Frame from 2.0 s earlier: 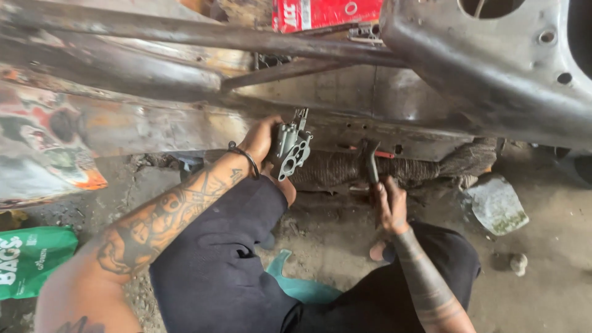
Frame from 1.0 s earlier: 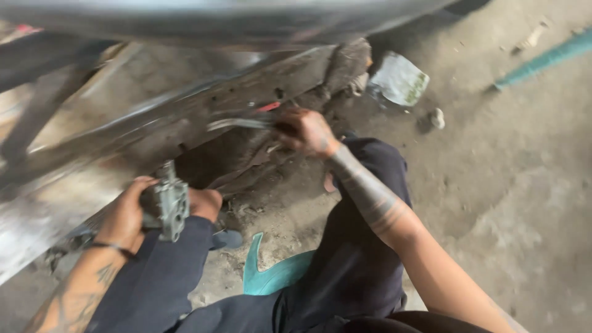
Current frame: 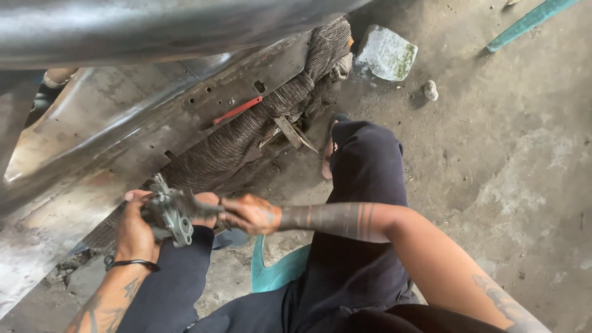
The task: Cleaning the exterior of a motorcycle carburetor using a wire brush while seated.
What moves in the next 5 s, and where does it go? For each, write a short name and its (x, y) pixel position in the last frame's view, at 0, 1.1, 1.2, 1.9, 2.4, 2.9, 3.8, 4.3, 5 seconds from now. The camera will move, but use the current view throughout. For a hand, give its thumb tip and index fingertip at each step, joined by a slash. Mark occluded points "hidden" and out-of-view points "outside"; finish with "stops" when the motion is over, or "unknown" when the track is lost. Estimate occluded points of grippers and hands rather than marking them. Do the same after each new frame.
silver metal carburetor: (168, 214) (155, 217) (156, 218) (161, 222) (160, 223) (158, 226) (153, 223) (160, 222) (160, 221)
wire brush with curved handle: (204, 207) (197, 202) (194, 238) (199, 207) (202, 221) (199, 184) (205, 191) (199, 231) (200, 230)
left hand: (141, 192)/(161, 191) (128, 206)/(147, 202) (128, 206)/(146, 203) (135, 207)/(151, 211) (137, 209)/(151, 209) (131, 212)/(146, 211) (132, 205)/(150, 206) (139, 204)/(156, 203) (139, 198)/(155, 199)
right hand: (221, 219)/(229, 221) (226, 204)/(225, 205) (223, 228)/(227, 226) (225, 215)/(224, 215) (227, 221)/(226, 221) (224, 198)/(219, 192) (229, 206)/(226, 203) (229, 228)/(229, 226) (230, 228)/(217, 220)

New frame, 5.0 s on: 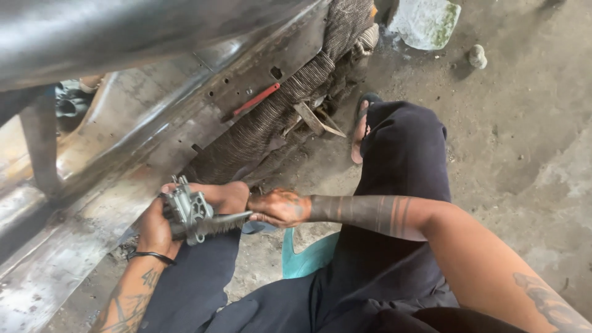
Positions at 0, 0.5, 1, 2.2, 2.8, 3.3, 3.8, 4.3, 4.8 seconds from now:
silver metal carburetor: (187, 213) (186, 213) (183, 215) (185, 214) (179, 219) (174, 215) (167, 210) (175, 202) (187, 205)
wire brush with curved handle: (225, 220) (225, 177) (226, 216) (226, 201) (226, 193) (223, 179) (219, 201) (222, 203) (232, 203)
left hand: (167, 193)/(182, 193) (165, 193)/(180, 191) (166, 193)/(179, 191) (166, 198)/(180, 199) (154, 205)/(170, 207) (149, 205)/(161, 206) (146, 194)/(155, 198) (150, 193)/(160, 195) (165, 224)/(166, 186)
right hand: (252, 218)/(240, 211) (252, 189)/(244, 185) (251, 215)/(247, 211) (251, 202)/(248, 199) (249, 196)/(244, 194) (244, 188)/(243, 185) (243, 206)/(245, 203) (245, 211)/(245, 211) (257, 214)/(258, 215)

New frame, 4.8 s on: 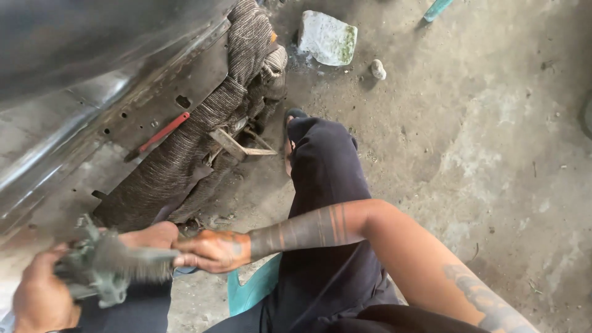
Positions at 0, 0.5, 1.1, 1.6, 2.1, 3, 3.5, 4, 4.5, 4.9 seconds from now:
silver metal carburetor: (95, 265) (117, 260) outside outside outside (225, 287) (229, 288) (229, 278) stops
wire brush with curved handle: (148, 256) (181, 213) (239, 174) (266, 289) (261, 302) (239, 303) (234, 304) (235, 282) (233, 293) (238, 293)
left hand: (65, 297)/(62, 250) (68, 259)/(80, 258) outside outside outside (207, 296)/(215, 287) (208, 295)/(217, 288) (208, 289)/(217, 275) (206, 291)/(216, 270) (210, 289)/(220, 274)
right hand: (180, 263)/(184, 262) (194, 219)/(203, 221) (260, 184)/(268, 194) (282, 296)/(293, 295) (277, 307)/(291, 296) (257, 308)/(273, 296) (257, 308)/(281, 295) (260, 285)/(277, 275) (257, 297)/(276, 284) (258, 300)/(278, 284)

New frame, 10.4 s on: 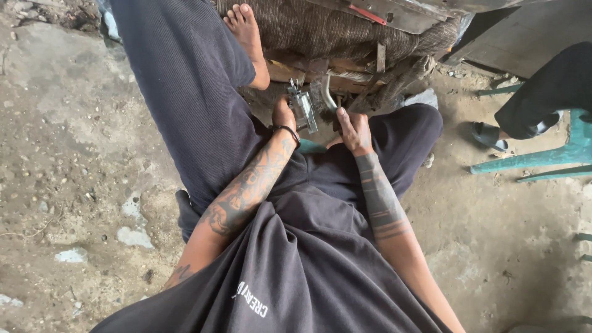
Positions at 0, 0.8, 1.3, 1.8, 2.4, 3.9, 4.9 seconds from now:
silver metal carburetor: (302, 106) (302, 106) (301, 106) (303, 106) (302, 105) (309, 102) (300, 94)
right hand: (343, 109)/(340, 130) (340, 113)/(340, 133) (342, 110)/(338, 132) (339, 108)/(342, 132) (342, 109)/(343, 129) (346, 108)/(353, 129) (345, 114)/(346, 134)

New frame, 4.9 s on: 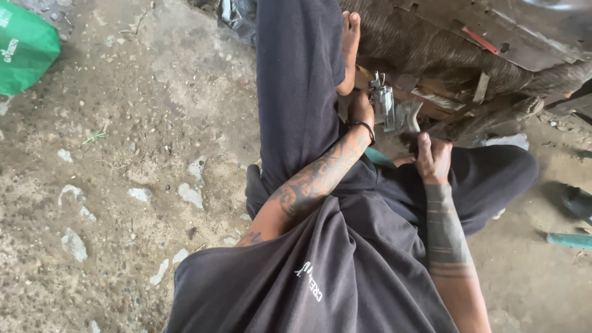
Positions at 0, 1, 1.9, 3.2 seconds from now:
silver metal carburetor: (383, 104) (382, 92) (385, 91) (383, 98)
wire brush with curved handle: (413, 122) (416, 136) (432, 134) (425, 129)
left hand: (367, 93)/(375, 97) (370, 85)/(385, 63) (374, 87)/(385, 65) (382, 74)/(381, 74)
right hand: (426, 134)/(420, 154) (422, 153)/(404, 174) (439, 152)/(425, 173) (431, 151)/(413, 166)

